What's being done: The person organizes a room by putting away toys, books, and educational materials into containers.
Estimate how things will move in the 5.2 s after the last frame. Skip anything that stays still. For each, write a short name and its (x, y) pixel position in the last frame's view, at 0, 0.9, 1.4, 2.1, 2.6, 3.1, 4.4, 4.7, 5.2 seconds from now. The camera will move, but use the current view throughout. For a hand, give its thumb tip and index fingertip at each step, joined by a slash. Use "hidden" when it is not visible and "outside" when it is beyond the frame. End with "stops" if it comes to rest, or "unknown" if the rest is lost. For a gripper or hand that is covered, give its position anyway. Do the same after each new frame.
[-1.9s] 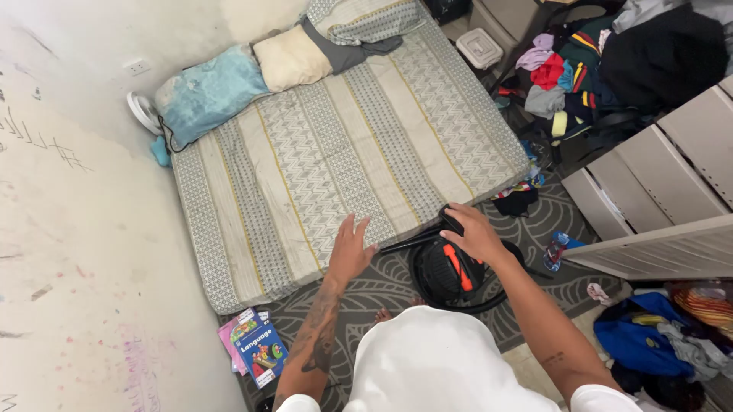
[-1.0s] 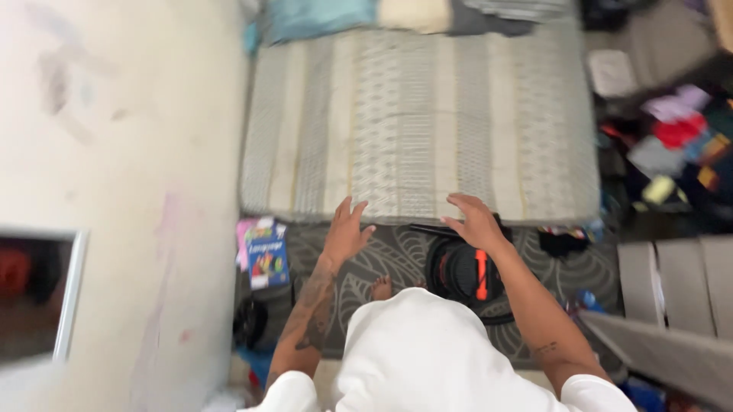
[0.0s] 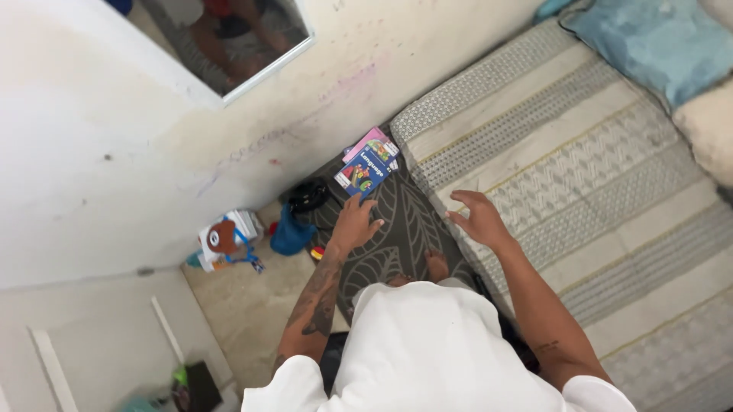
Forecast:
blue plastic bag: (291, 233) (291, 233) (291, 233) (291, 233) (291, 233) (291, 233) (291, 234) (271, 243) (216, 261)
left hand: (382, 224)/(375, 201) (373, 256)/(353, 245) (353, 279)/(333, 271) (316, 295)/(297, 289) (276, 278)/(257, 280) (269, 279)/(254, 282) (287, 253)/(274, 252) (276, 252)/(262, 252) (216, 261)/(184, 256)
right hand: (449, 215)/(453, 196) (413, 216)/(405, 199) (387, 232)/(377, 216) (333, 253)/(326, 240) (274, 233)/(265, 228) (259, 236)/(253, 231) (298, 214)/(292, 210) (276, 234)/(276, 231) (219, 259)/(214, 260)

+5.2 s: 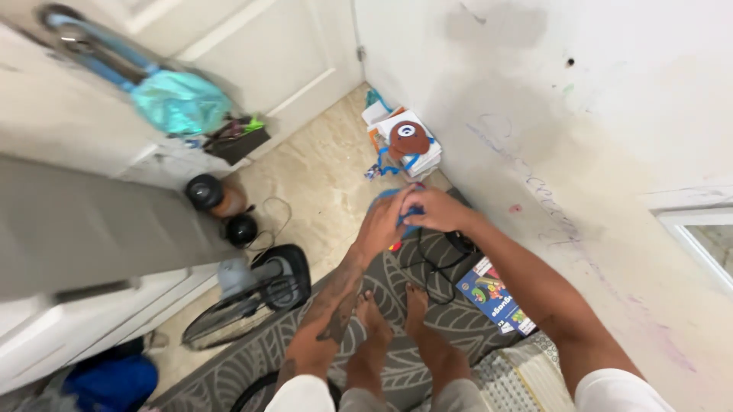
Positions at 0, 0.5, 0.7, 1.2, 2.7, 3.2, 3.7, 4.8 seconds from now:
blue plastic bag: (403, 217) (354, 260) (329, 270) (242, 268) (79, 90) (103, 80) (124, 89) (78, 69)
left hand: (405, 223)/(411, 186) (324, 228)/(321, 213) (304, 243)/(286, 207) (164, 242)/(170, 236) outside (11, 33)/outside (48, 41)/(24, 32) outside
right hand: (407, 223)/(405, 214) (372, 215)/(364, 198) (310, 238)/(303, 222) (191, 227)/(192, 214) (21, 14)/outside (72, 22)/(59, 10) (91, 41)/(91, 21) outside

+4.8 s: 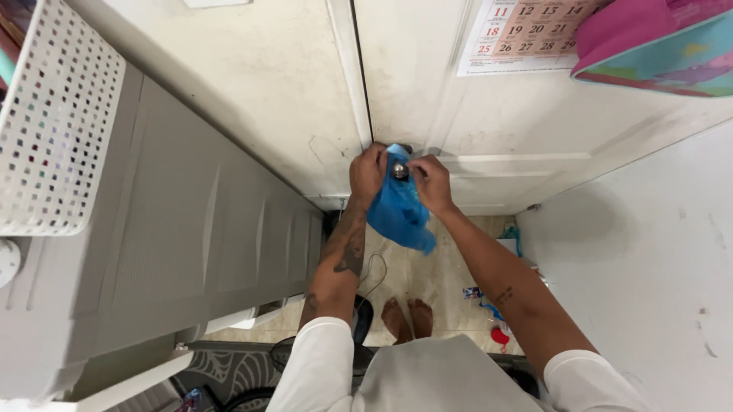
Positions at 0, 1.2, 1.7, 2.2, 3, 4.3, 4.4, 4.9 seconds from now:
blue plastic bag: (400, 209) (401, 211) (380, 241) stops
left hand: (386, 151)/(384, 149) (374, 182)/(379, 162) (338, 225)/(332, 211) (227, 383)/(209, 377) outside outside outside outside
right hand: (413, 167)/(408, 163) (414, 174)/(416, 162) (340, 209)/(341, 195) (195, 366)/(191, 357) outside outside outside outside

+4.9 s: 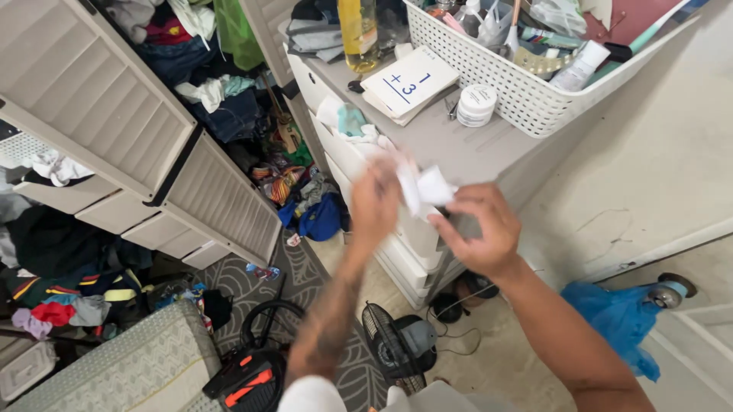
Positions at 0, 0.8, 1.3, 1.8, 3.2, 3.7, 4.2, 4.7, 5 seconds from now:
white plastic drawer: (403, 217) (403, 217) (403, 217) (363, 200) (407, 182) stops
bunch of white and teal clothes: (362, 132) (362, 132) (362, 132) (404, 187) hidden hidden hidden hidden hidden
clear plastic wrapper: hidden hidden hidden hidden hidden hidden hidden (380, 41) (478, 252)
left hand: (395, 176)/(403, 161) (419, 265)/(458, 242) (355, 160)/(326, 128) (394, 162)/(384, 159) (412, 148)/(393, 132) (405, 41)/(396, 46) unknown
right hand: (434, 212)/(452, 203) (425, 328)/(422, 276) (418, 234)/(440, 228) (376, 253)/(382, 234) (428, 228)/(447, 229) (453, 254)/(469, 251) (463, 236)/(470, 234) (521, 219)/(515, 197) (479, 246)/(488, 222)

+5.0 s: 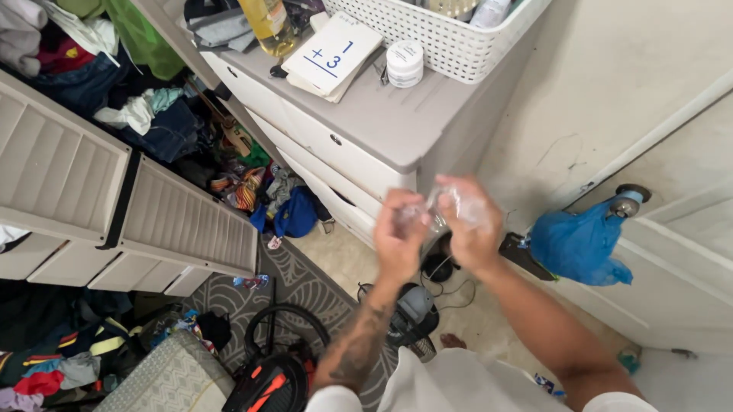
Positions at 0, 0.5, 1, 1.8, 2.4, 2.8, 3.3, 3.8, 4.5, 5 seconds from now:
blue plastic bag: (578, 246) (578, 246) (578, 246) (578, 246) (578, 246) (578, 246) (569, 236) (548, 242) (572, 241) (570, 236)
clear plastic wrapper: (441, 208) (447, 256) hidden hidden hidden hidden hidden hidden hidden hidden
left hand: (426, 218)/(418, 204) (453, 244)/(459, 233) (447, 217)/(463, 218) (476, 215)/(515, 215) (524, 219)/(521, 210) (572, 241)/(571, 241) (610, 265)/(622, 256) (582, 278)/(585, 277) (574, 273)/(584, 271) (610, 307)/(628, 300)
right hand: (440, 202)/(444, 176) (437, 285)/(450, 246) (457, 287)/(452, 238) (490, 216)/(504, 225) (518, 244)/(522, 218) (565, 250)/(570, 243) (669, 243)/(664, 245) (566, 237)/(562, 240) (633, 250)/(644, 244) outside

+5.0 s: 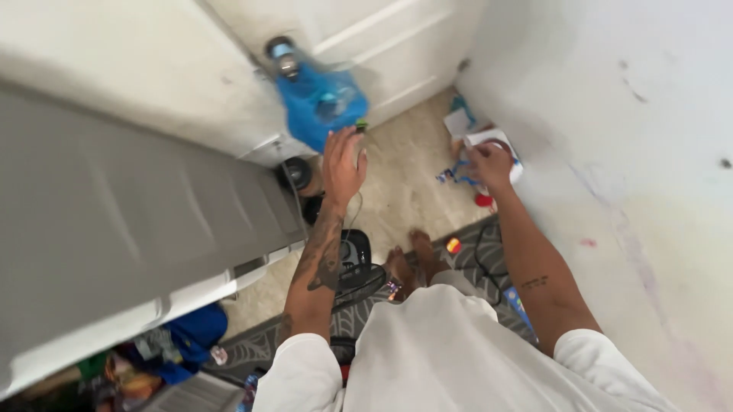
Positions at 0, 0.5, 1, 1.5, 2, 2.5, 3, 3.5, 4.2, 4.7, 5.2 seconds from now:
brown paper medal with blue ribbon: (495, 149) (495, 149) (495, 149) (495, 149) (493, 145) (501, 154) (452, 130) (432, 189) (447, 187) (451, 224) (455, 206)
left hand: (363, 150)/(360, 134) (446, 183)/(451, 170) (472, 179)/(469, 169) (468, 161)/(470, 151) (469, 163)/(472, 151) (494, 172)/(499, 170) (450, 150)/(449, 146) (410, 177)/(406, 177) (427, 173)/(427, 176) (509, 165)/(520, 128) (445, 42)/(481, 32)
right hand: (469, 148)/(471, 150) (518, 182)/(513, 186) (513, 180)/(511, 186) (477, 182)/(476, 186) (469, 186)/(468, 188) (477, 180)/(491, 173) (529, 184)/(534, 182) (525, 109)/(525, 103) (525, 140)/(536, 154) (535, 80)/(479, 101) (522, 71)/outside

